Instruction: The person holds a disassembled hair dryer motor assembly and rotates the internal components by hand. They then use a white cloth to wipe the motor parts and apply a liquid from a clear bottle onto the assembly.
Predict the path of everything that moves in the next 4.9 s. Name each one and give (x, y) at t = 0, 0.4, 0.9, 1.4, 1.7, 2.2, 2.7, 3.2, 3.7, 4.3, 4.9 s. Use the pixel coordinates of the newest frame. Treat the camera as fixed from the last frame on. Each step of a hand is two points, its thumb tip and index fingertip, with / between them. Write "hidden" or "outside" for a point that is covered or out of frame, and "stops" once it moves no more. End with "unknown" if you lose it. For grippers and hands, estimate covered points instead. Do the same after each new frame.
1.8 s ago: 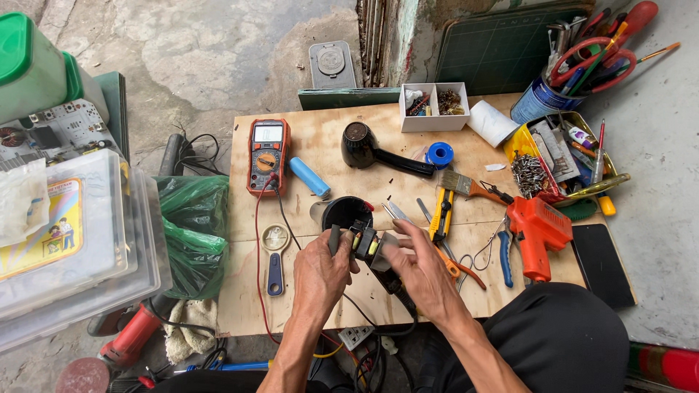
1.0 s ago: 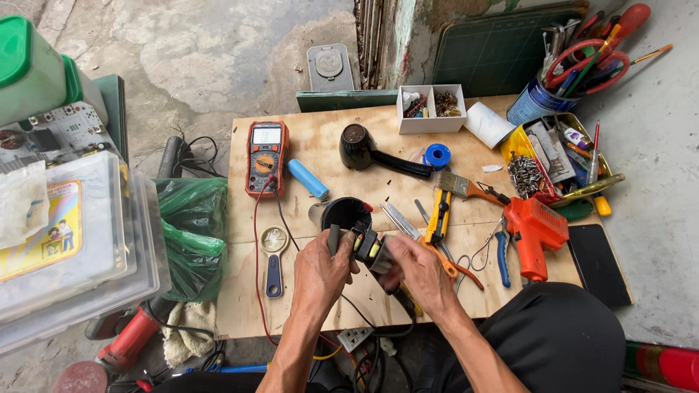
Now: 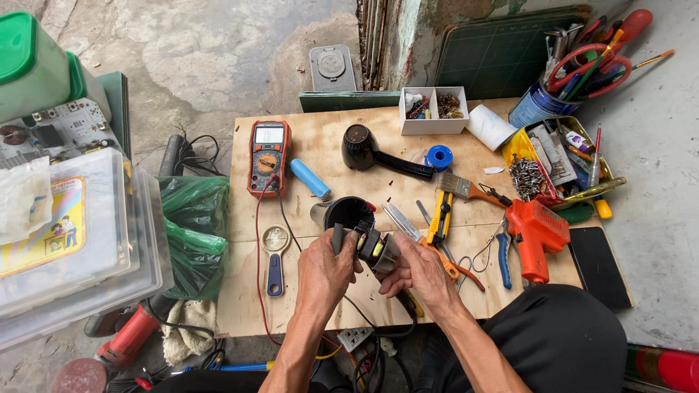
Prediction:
left hand: (353, 234)/(356, 250) (355, 233)/(357, 251) (357, 229)/(348, 244) (356, 231)/(346, 249) (358, 230)/(348, 247) (358, 231)/(353, 247) (353, 233)/(353, 251) (349, 236)/(358, 240) (341, 239)/(355, 232) (347, 240)/(356, 234) (351, 235)/(356, 238)
right hand: (397, 236)/(383, 247) (394, 239)/(384, 238) (383, 253)/(391, 228) (392, 240)/(379, 249) (372, 265)/(389, 231) (372, 259)/(389, 226) (376, 258)/(387, 227) (392, 230)/(374, 257) (393, 231)/(373, 258) (388, 246)/(388, 234) (375, 270)/(388, 237)

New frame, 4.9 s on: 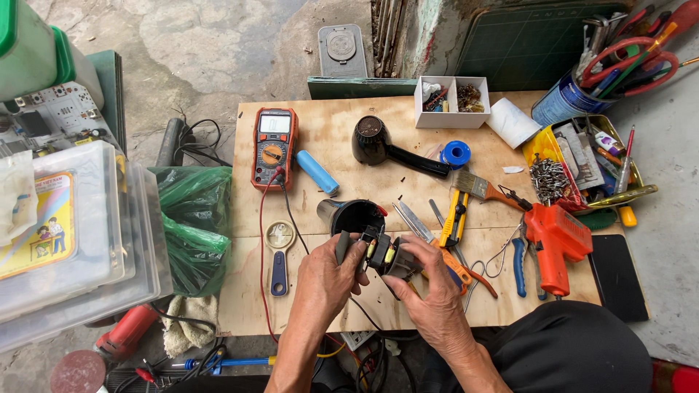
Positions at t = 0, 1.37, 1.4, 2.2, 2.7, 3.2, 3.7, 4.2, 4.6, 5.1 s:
right hand: (387, 280)/(403, 246) (417, 248)/(403, 245) (418, 252)/(409, 233) (418, 283)/(388, 285) (393, 284)/(409, 243) (434, 258)/(405, 293) (416, 242)/(399, 264) (410, 255)/(405, 241) (392, 280)/(405, 239) (394, 276)/(403, 238)

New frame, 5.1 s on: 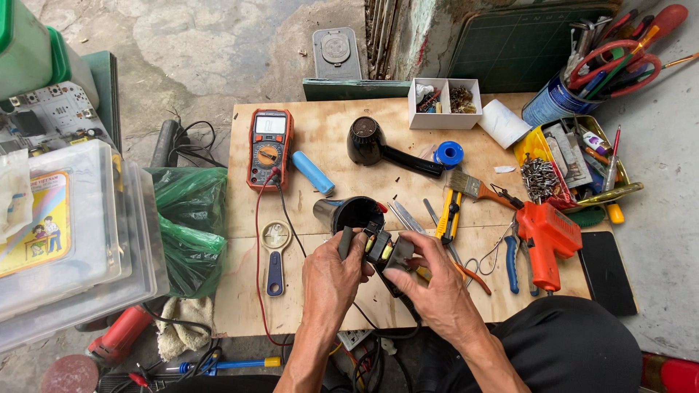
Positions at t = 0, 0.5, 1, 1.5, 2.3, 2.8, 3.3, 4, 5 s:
right hand: (390, 273)/(399, 236) (387, 272)/(398, 232) (392, 269)/(403, 235) (393, 272)/(405, 236) (410, 241)/(392, 253) (407, 256)/(403, 234) (403, 251)/(398, 238) (407, 250)/(394, 243) (412, 235)/(387, 273)

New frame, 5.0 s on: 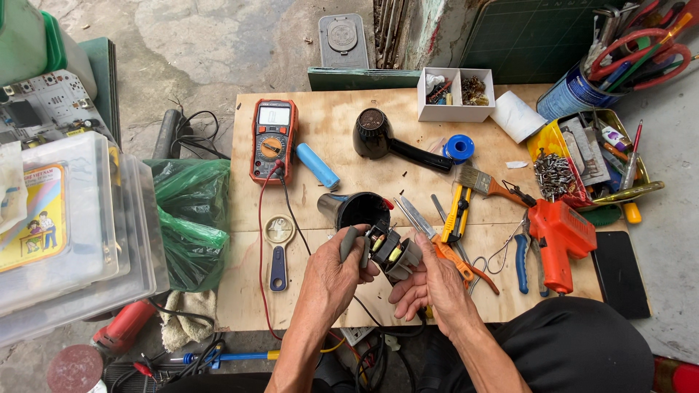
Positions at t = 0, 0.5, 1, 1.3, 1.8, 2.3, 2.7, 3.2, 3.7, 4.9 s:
hair dryer motor assembly with fan: (391, 250) (392, 252) (393, 252) (402, 246) (403, 246) (396, 253) (406, 245) (400, 251) (409, 247) (426, 237)
black hair dryer housing: (356, 211) (356, 211) (356, 211) (361, 212) (361, 213) (357, 214) (361, 210) (360, 213) (365, 208) (371, 205)
gray sandpaper piece: (348, 243) (348, 243) (349, 243) (306, 281) (369, 286) stops
white wiping cloth: hidden hidden hidden (344, 247) (344, 247) (344, 247) (349, 238) (382, 283) (352, 244) (413, 276)
left hand: (358, 241)/(372, 231) (362, 239)/(374, 232) (363, 239)/(374, 233) (315, 265)/(318, 258) (362, 277)/(329, 252) (369, 262)/(369, 248) (349, 245)/(339, 224) (379, 287)/(378, 273) (358, 257)/(345, 229) (415, 281)/(412, 270)
right hand: (419, 234)/(392, 272) (416, 241)/(389, 294) (399, 270)/(406, 236) (409, 262)/(414, 236) (406, 265)/(414, 235) (395, 276)/(408, 239) (404, 268)/(415, 236) (398, 274)/(410, 242) (406, 272)/(421, 239) (445, 272)/(429, 256)

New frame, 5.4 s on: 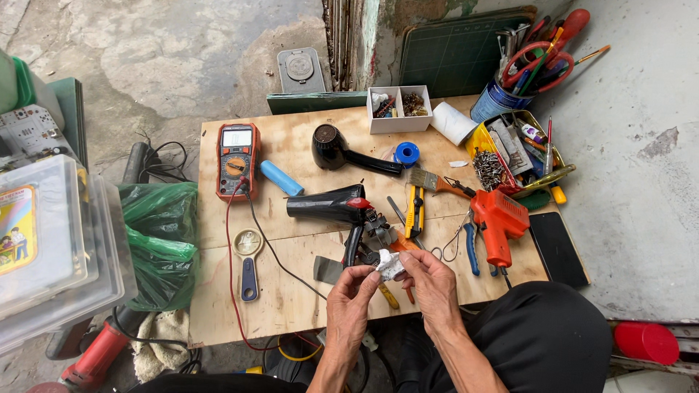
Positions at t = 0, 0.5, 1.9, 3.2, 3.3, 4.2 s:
white wiping cloth: (389, 264) (375, 264) (361, 260) (378, 268) (378, 267) (368, 263)
left hand: (377, 274)/(377, 273) (361, 267)/(359, 266) (353, 261)/(359, 255) (342, 264)/(348, 264) (343, 264)/(343, 256) (369, 273)/(372, 267)
right hand: (405, 256)/(398, 255) (378, 276)/(372, 250) (374, 272)/(368, 259) (410, 255)/(408, 248) (411, 254)/(407, 242) (422, 246)/(411, 237)

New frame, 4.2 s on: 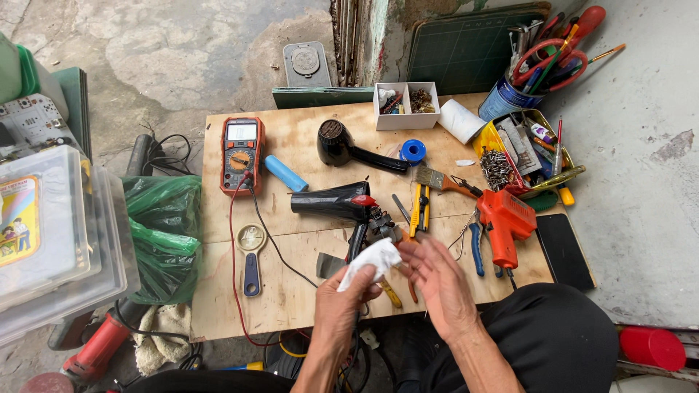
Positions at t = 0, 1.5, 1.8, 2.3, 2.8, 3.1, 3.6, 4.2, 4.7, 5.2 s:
white wiping cloth: (371, 261) (401, 263) (421, 259) (494, 239) (435, 217) (410, 231) hidden hidden hidden (402, 216)
white cloth scrap: hidden hidden hidden (456, 227) (394, 254) (392, 253) (383, 258) (371, 264) hidden hidden
left hand: (372, 271)/(375, 264) (394, 280)/(394, 282) (410, 279)/(413, 277) (464, 223)/(434, 208) (386, 255)/(378, 244) (365, 251)/(364, 240) (357, 252)/(346, 233) (357, 252)/(351, 232) (377, 255)/(363, 224) (361, 250)/(361, 237)
right hand: (427, 244)/(415, 235) (395, 269)/(392, 272) (414, 262)/(404, 261) (483, 242)/(472, 243) (431, 224)/(436, 220) (407, 237)/(411, 222) (368, 237)/(395, 214) (371, 237)/(371, 229) (376, 237)/(372, 230) (389, 220)/(398, 210)

